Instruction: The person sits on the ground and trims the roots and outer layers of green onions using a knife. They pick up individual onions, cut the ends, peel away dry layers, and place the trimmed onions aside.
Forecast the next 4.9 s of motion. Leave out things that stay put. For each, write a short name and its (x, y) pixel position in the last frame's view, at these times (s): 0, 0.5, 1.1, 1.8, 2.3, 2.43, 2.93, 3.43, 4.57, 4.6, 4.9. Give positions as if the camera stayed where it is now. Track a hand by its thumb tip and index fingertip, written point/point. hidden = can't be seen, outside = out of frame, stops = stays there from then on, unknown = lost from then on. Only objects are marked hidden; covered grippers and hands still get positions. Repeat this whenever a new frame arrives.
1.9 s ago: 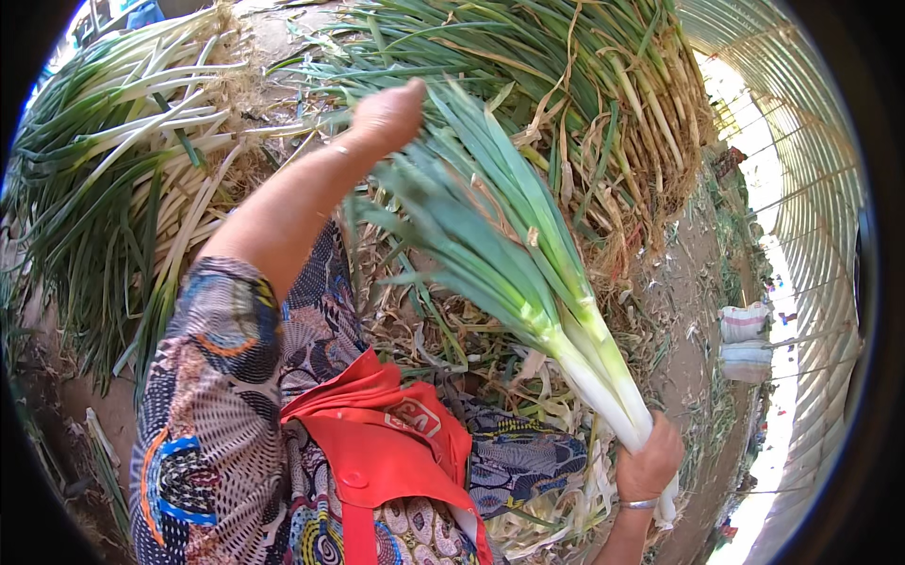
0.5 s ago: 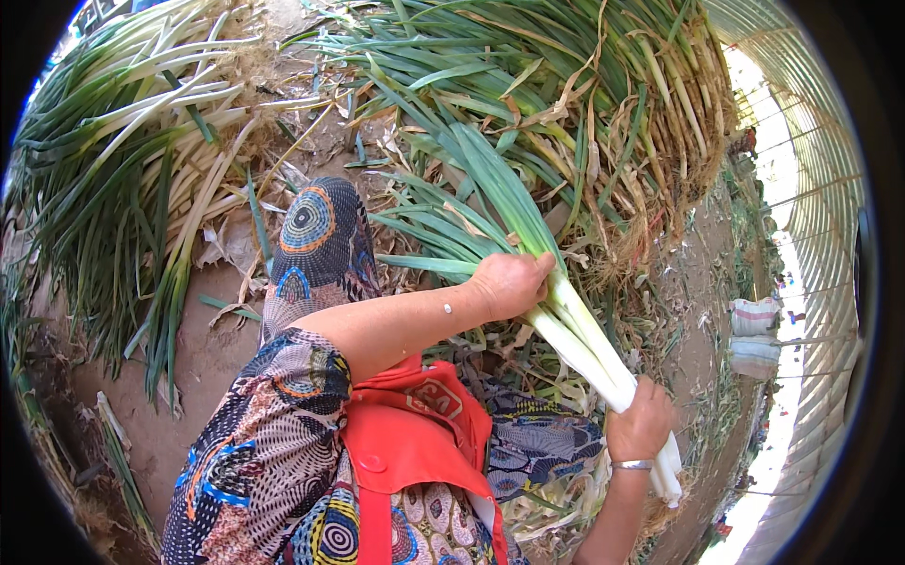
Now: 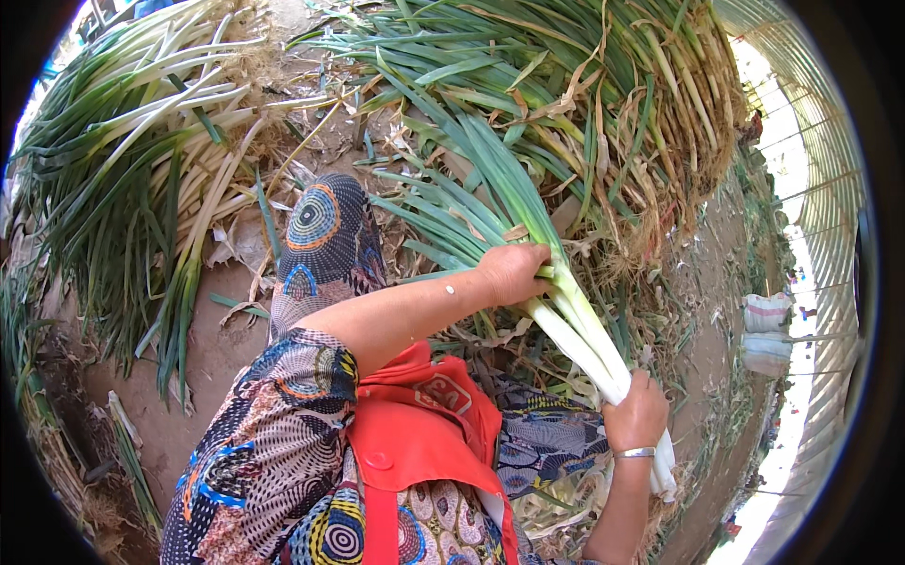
bunch of peeled green onions: (549, 290) (543, 298) (537, 291) (537, 295) (540, 299) (534, 278) (547, 296) (182, 1) (123, 223) (124, 224) (166, 266)
left hand: (546, 289)/(540, 265) (448, 389)/(447, 377) (494, 306)/(496, 307) (486, 221)/(485, 205) (431, 328)/(437, 316) (438, 361)/(434, 356) (557, 408)/(600, 370) outside (113, 213)/(127, 216) (116, 211)/(131, 216) (157, 227)/(166, 245)
right hand: (617, 403)/(635, 380) (578, 419)/(589, 400) (577, 421)/(591, 400) (585, 419)/(606, 397) (587, 414)/(608, 391) (590, 403)/(609, 378) (590, 459)/(625, 419) (473, 259)/(525, 173) (510, 380)/(533, 386) (509, 381)/(532, 388) (497, 379)/(510, 397)

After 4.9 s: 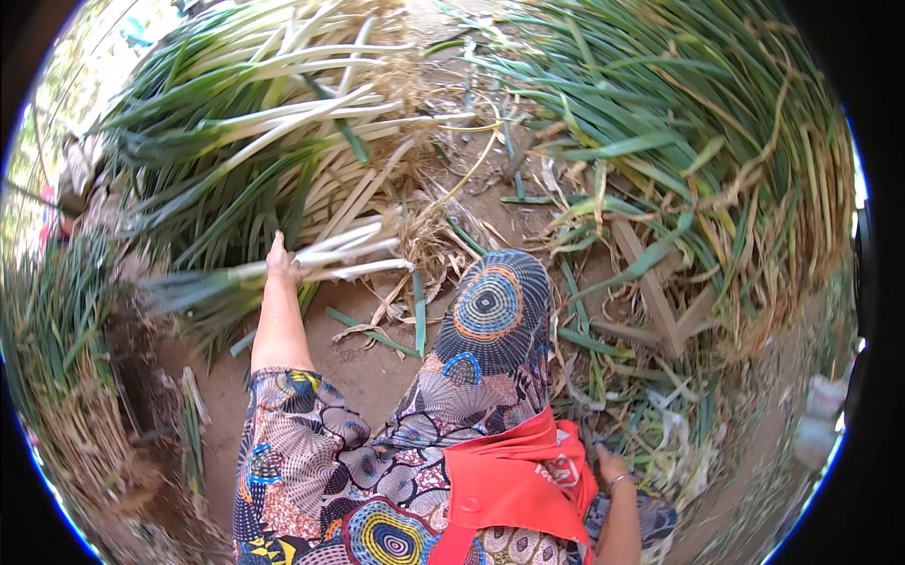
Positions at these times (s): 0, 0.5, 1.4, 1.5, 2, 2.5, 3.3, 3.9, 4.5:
bunch of peeled green onions: (280, 268) (302, 300) (369, 286) (369, 286) hidden hidden hidden hidden hidden
metal trimming tool with hose: hidden hidden (740, 441) (744, 440) (736, 413) (726, 401) (634, 403) (581, 451) (663, 344)
long green onion: hidden hidden hidden hidden (707, 232) (695, 229) (582, 342) (587, 337) (591, 346)
left hand: (275, 228)/(282, 244) (324, 280)/(324, 298) (386, 175)/(383, 175) (444, 146)/(441, 144) (701, 217)/(703, 201) (680, 230)/(688, 216) (570, 353)/(563, 327) (552, 348)/(560, 305) (556, 349)/(568, 302)
right hand: (597, 444)/(600, 460) (587, 445)/(583, 452) (725, 458)/(718, 451) (724, 459)/(721, 446) (723, 440)/(717, 409) (709, 427)/(706, 399) (611, 436)/(616, 435) (568, 490)/(574, 480) (646, 369)/(646, 372)

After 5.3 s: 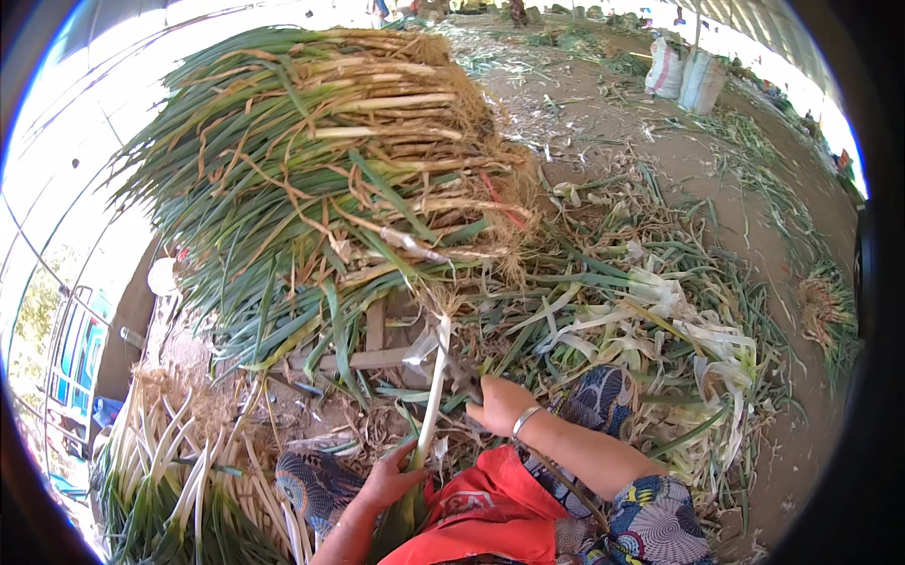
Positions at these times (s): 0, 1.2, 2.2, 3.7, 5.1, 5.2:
metal trimming tool with hose: (464, 379) (447, 389) (449, 456) (431, 388) (459, 379) (456, 383)
long green onion: hidden (372, 315) (382, 419) (384, 392) (396, 410) (388, 428)
left hand: (425, 468)/(414, 443) (375, 326)/(366, 314) (385, 430)/(381, 415) (380, 418)/(367, 406) (388, 405)/(385, 401) (374, 344)/(371, 340)
right hand: (465, 407)/(486, 399) (451, 415)/(470, 405) (468, 488)/(488, 472) (429, 416)/(449, 410) (464, 398)/(484, 387) (462, 404)/(483, 392)

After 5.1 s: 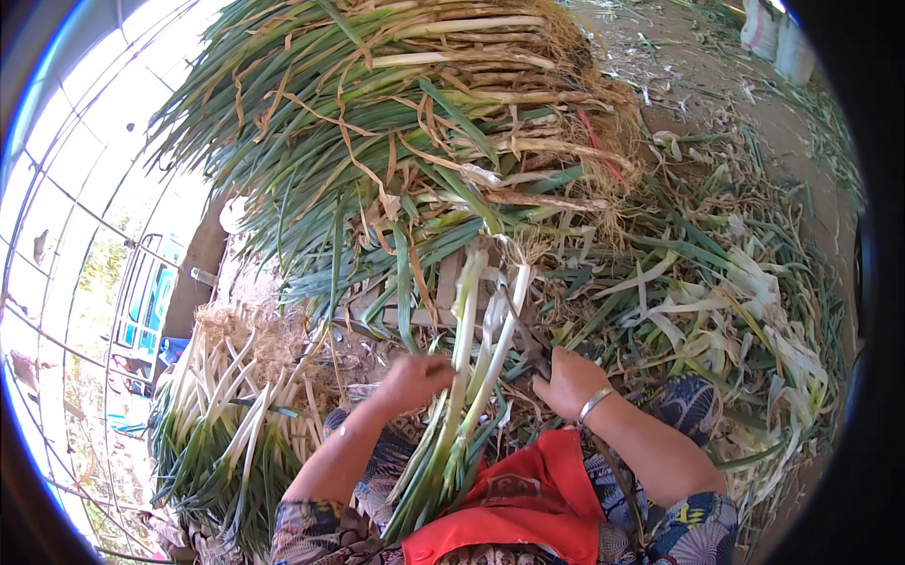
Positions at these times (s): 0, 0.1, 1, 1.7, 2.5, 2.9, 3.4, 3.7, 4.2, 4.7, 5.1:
metal trimming tool with hose: (533, 353) (528, 357) (521, 344) (500, 421) (486, 475) (490, 378) (506, 320) (509, 341) (525, 331) (504, 385) (510, 413)
long green onion: (455, 388) (443, 408) (443, 408) (443, 408) (443, 408) (443, 408) (443, 408) (443, 408) (458, 396) (452, 417) (461, 416)
long green onion: hidden hidden (429, 267) (434, 365) (434, 392) (429, 400) (418, 393) (418, 397) (430, 386) (436, 409) (455, 406)
left hand: (450, 374)/(448, 367) (444, 303)/(441, 296) (443, 279)/(439, 264) (440, 379)/(424, 377) (429, 421)/(420, 389) (428, 424)/(415, 390) (420, 423)/(415, 386) (425, 421)/(423, 404) (449, 389)/(463, 382) (458, 424)/(461, 411) (467, 409)/(490, 392)
right hand: (535, 378)/(559, 365) (531, 383)/(557, 370) (523, 371)/(547, 360) (502, 459)/(530, 445) (504, 510)/(527, 488) (499, 412)/(523, 405) (500, 360)/(519, 358) (506, 380)/(527, 376) (524, 366)/(543, 365) (512, 418)/(532, 403) (518, 442)/(542, 425)

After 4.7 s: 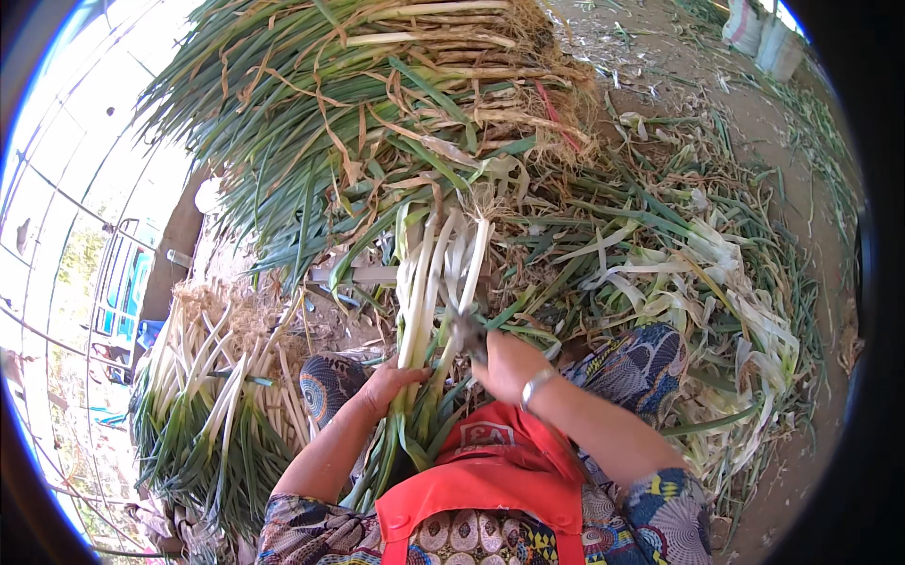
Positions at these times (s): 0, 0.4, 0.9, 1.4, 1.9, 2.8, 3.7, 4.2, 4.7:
metal trimming tool with hose: (468, 333) (474, 360) (472, 378) (496, 284) hidden hidden hidden hidden hidden
long green onion: (445, 364) (445, 364) (402, 358) (376, 368) (411, 413) (450, 442) (473, 458) (483, 458) (491, 451)
long green onion: (417, 360) (427, 359) (387, 361) (357, 371) (381, 413) (428, 435) (454, 446) (460, 446) (465, 446)
long green onion: (404, 360) (432, 353) (409, 352) (391, 361) (411, 414) (444, 443) (455, 460) stops
left hand: (425, 374)/(428, 364) (433, 358)/(456, 345) (413, 378)/(413, 376) (386, 398)/(383, 372) (379, 473)/(387, 456) (403, 488)/(420, 453) (405, 503)/(419, 461) (404, 504)/(420, 463) (410, 497)/(425, 461)
right hand: (477, 365)/(495, 353) (483, 388)/(506, 374) (478, 408)/(501, 388) (486, 308)/(513, 292) (420, 273)/(441, 209) (827, 175)/(834, 162) (749, 196)/(752, 195) (569, 280)/(566, 274) (659, 244)/(659, 230)

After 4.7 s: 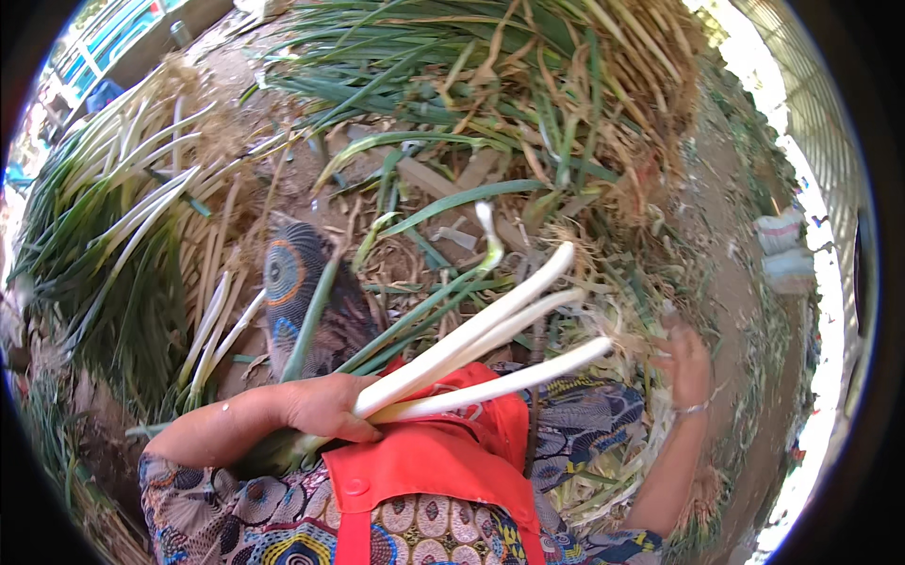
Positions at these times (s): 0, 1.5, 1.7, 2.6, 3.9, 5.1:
metal trimming tool with hose: hidden (592, 274) (632, 271) (599, 261) (459, 348) (514, 234)
long green onion: (417, 408) (133, 251) stops
long green onion: (399, 393) (122, 241) stops
long green onion: (375, 397) (115, 237) stops
long green onion: hidden hidden hidden (457, 163) (401, 293) (420, 263)
left hand: (373, 441)/(392, 402) (253, 162)/(251, 145) (407, 167)/(406, 157) (469, 172)/(470, 152) (397, 304)/(388, 271) (430, 277)/(416, 258)
right hand: (676, 332)/(671, 320) (591, 318)/(565, 293) (631, 304)/(602, 281) (585, 289)/(569, 278) (461, 386)/(482, 377) (498, 260)/(516, 266)

